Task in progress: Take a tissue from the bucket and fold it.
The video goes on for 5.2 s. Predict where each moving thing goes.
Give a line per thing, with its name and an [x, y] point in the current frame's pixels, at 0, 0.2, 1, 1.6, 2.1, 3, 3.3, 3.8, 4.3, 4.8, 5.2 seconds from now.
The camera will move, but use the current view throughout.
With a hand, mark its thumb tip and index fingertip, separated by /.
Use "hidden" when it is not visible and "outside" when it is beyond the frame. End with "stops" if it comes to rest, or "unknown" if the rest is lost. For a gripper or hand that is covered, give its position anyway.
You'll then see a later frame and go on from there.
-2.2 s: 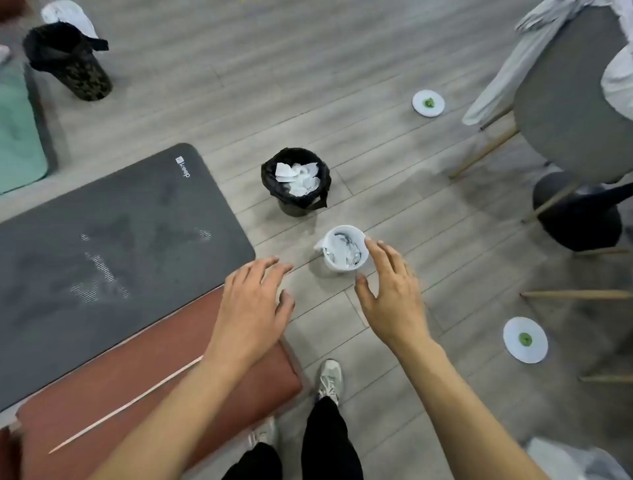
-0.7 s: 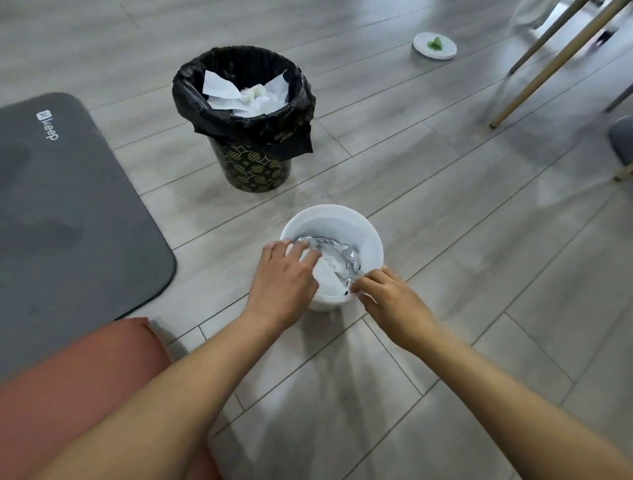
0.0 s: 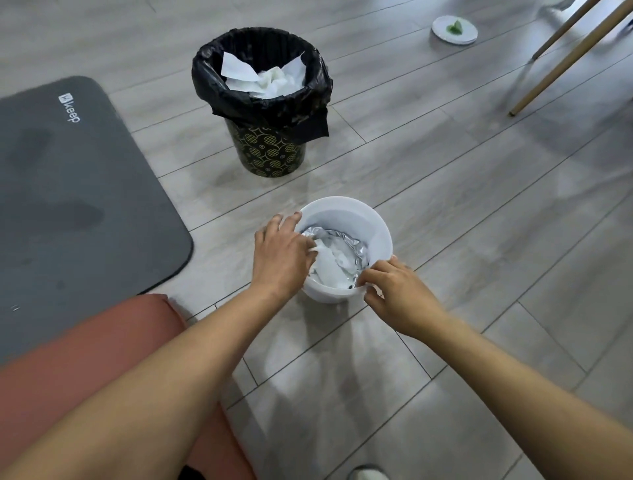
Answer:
white tissue: [327, 263] [327, 256] [302, 260] [271, 224] [280, 233] [296, 237] [293, 238] [262, 220] [263, 239] [283, 245] [256, 248]
left hand: [317, 250]/[317, 241] [319, 230]/[320, 231] [308, 235]/[296, 230] [252, 192]/[241, 223] [235, 198]/[248, 213] [237, 233]/[234, 246] [200, 201]/[197, 226] [203, 206]/[193, 172] [187, 229]/[183, 208] [182, 272]/[180, 255] [149, 239]/[150, 250]
right hand: [368, 289]/[361, 286] [365, 279]/[364, 284] [331, 235]/[333, 245] [348, 235]/[352, 240] [275, 269]/[265, 222] [278, 198]/[269, 206] [291, 196]/[297, 195] [241, 201]/[247, 217] [229, 232]/[218, 219] [251, 227]/[229, 239] [205, 234]/[169, 200]

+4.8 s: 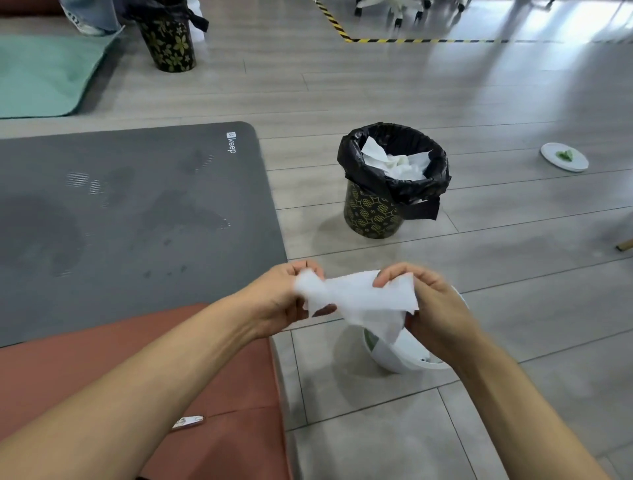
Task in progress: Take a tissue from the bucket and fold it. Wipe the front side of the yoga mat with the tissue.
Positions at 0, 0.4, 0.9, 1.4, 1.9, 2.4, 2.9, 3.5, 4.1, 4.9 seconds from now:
white tissue: [364, 299] [330, 291] [205, 291] [115, 261] [192, 219] [226, 197] [232, 120] [220, 127] [204, 123] [187, 134]
left hand: [320, 296]/[330, 283] [310, 263]/[304, 271] [188, 292]/[205, 284] [94, 269]/[108, 269] [110, 284]/[116, 277] [153, 195]/[158, 190] [166, 174]/[165, 165] stops
right hand: [389, 280]/[377, 285] [349, 273]/[337, 240] [191, 313]/[184, 272] [117, 267]/[94, 253] [195, 215]/[193, 214] [226, 198]/[227, 194] [237, 123]/[236, 121] [221, 131]/[219, 131] [207, 132]/[199, 132] [189, 138]/[182, 137]

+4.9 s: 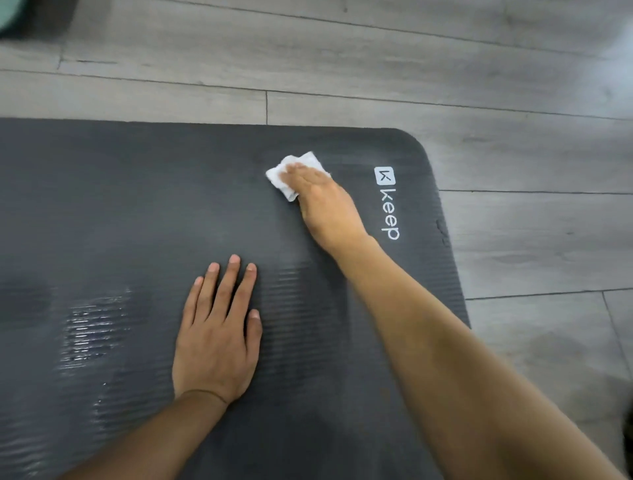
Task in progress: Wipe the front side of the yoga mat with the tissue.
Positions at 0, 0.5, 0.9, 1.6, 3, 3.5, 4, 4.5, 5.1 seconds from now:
white tissue: [296, 174] [264, 194] [390, 194] [289, 238] [446, 279] [436, 304] [439, 305] [283, 354] [264, 406]
left hand: [249, 310]/[244, 268] [248, 311]/[243, 267] [249, 310]/[244, 266] [247, 311]/[239, 265] [241, 310]/[230, 265] [239, 310]/[229, 265] outside outside outside
right hand: [300, 188]/[281, 177] [269, 214]/[249, 203] [384, 207]/[374, 189] [291, 263]/[273, 241] [444, 303]/[441, 272] [432, 326]/[427, 295] [432, 324]/[428, 292] [293, 382]/[267, 353] [280, 439]/[253, 399]

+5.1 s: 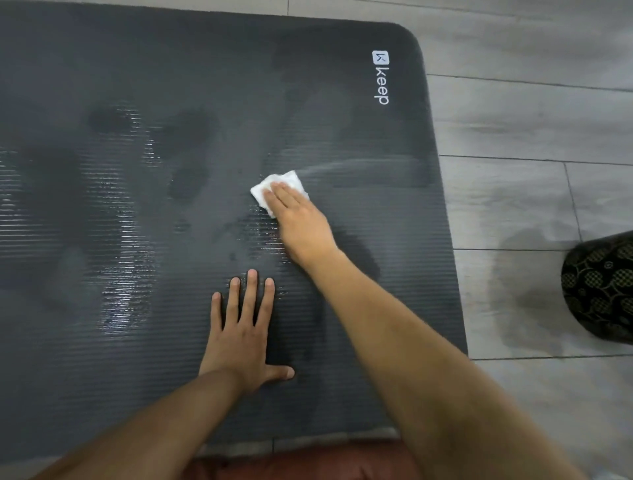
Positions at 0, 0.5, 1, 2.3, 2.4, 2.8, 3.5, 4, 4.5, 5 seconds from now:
white tissue: [278, 192] [309, 200] [400, 206] [370, 261] [292, 280] [429, 282] [374, 232] [386, 216] [401, 264] [267, 312]
left hand: [298, 364]/[261, 278] [298, 367]/[262, 279] [298, 369]/[263, 279] [253, 406]/[255, 309] [253, 406]/[238, 306] [256, 402]/[235, 306] [255, 401]/[237, 306] [254, 397]/[236, 306] [255, 401]/[236, 309] [247, 407]/[218, 343]
right hand: [288, 216]/[271, 188] [313, 222]/[300, 211] [390, 224]/[389, 201] [366, 289]/[361, 255] [294, 309]/[284, 278] [419, 304]/[420, 272] [366, 256]/[360, 227] [377, 239]/[366, 216] [395, 281]/[386, 255] [273, 336]/[256, 311]

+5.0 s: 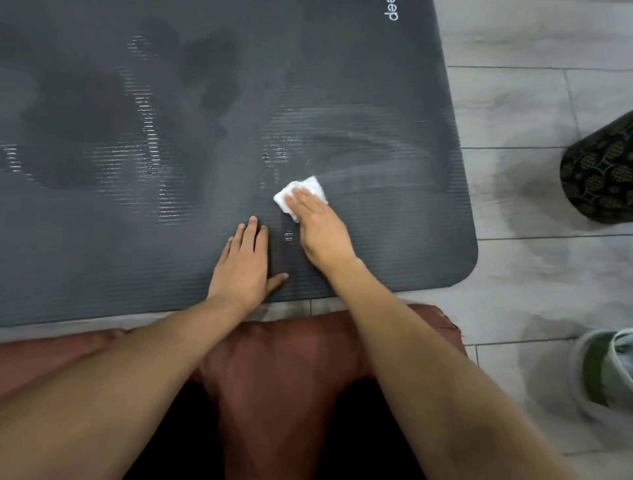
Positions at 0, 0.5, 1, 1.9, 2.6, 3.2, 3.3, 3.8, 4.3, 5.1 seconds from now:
white tissue: [300, 197] [304, 221] [377, 222] [327, 263] [327, 272] [395, 260] [453, 254] [450, 148] [453, 226] [436, 120]
left hand: [289, 271]/[261, 221] [285, 287]/[265, 224] [285, 283]/[265, 223] [284, 287]/[264, 225] [285, 287]/[265, 225] [306, 285]/[296, 221] [348, 280]/[347, 219] [385, 259]/[392, 198] [388, 257]/[395, 195] [382, 124]/[382, 110]
right hand: [306, 217]/[290, 199] [307, 243]/[292, 223] [372, 242]/[361, 221] [339, 283]/[323, 281] [326, 274]/[328, 270] [406, 271]/[397, 263] [458, 269]/[449, 255] [456, 163]/[447, 151] [460, 241]/[452, 224] [444, 136]/[436, 120]

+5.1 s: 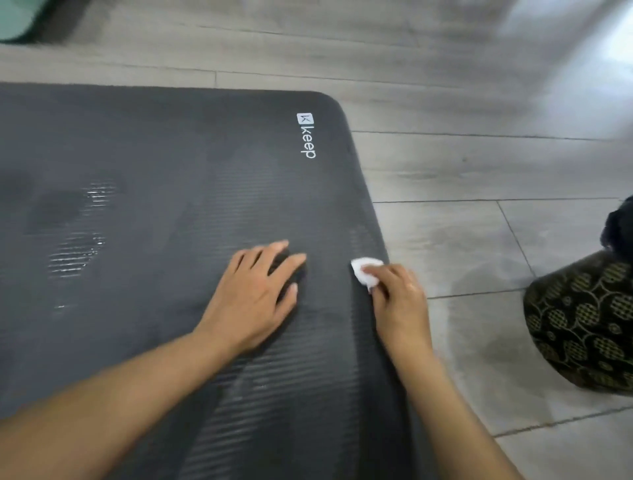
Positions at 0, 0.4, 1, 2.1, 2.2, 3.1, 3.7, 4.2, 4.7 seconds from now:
white tissue: [367, 271] [358, 213] [321, 96] [353, 179] [363, 212] [389, 451] outside [298, 421] [161, 327]
left hand: [293, 287]/[297, 263] [299, 199]/[300, 179] [297, 198]/[298, 176] [297, 195]/[300, 176] [297, 197]/[300, 176] outside/[249, 465] outside/[137, 465] outside/[65, 460] [47, 383]/[55, 357]
right hand: [380, 290]/[366, 272] [368, 227]/[357, 211] [332, 99]/[322, 98] [363, 188]/[353, 180] [374, 222]/[363, 211] [406, 479]/[390, 454] outside [306, 446]/[297, 424] [174, 339]/[159, 325]

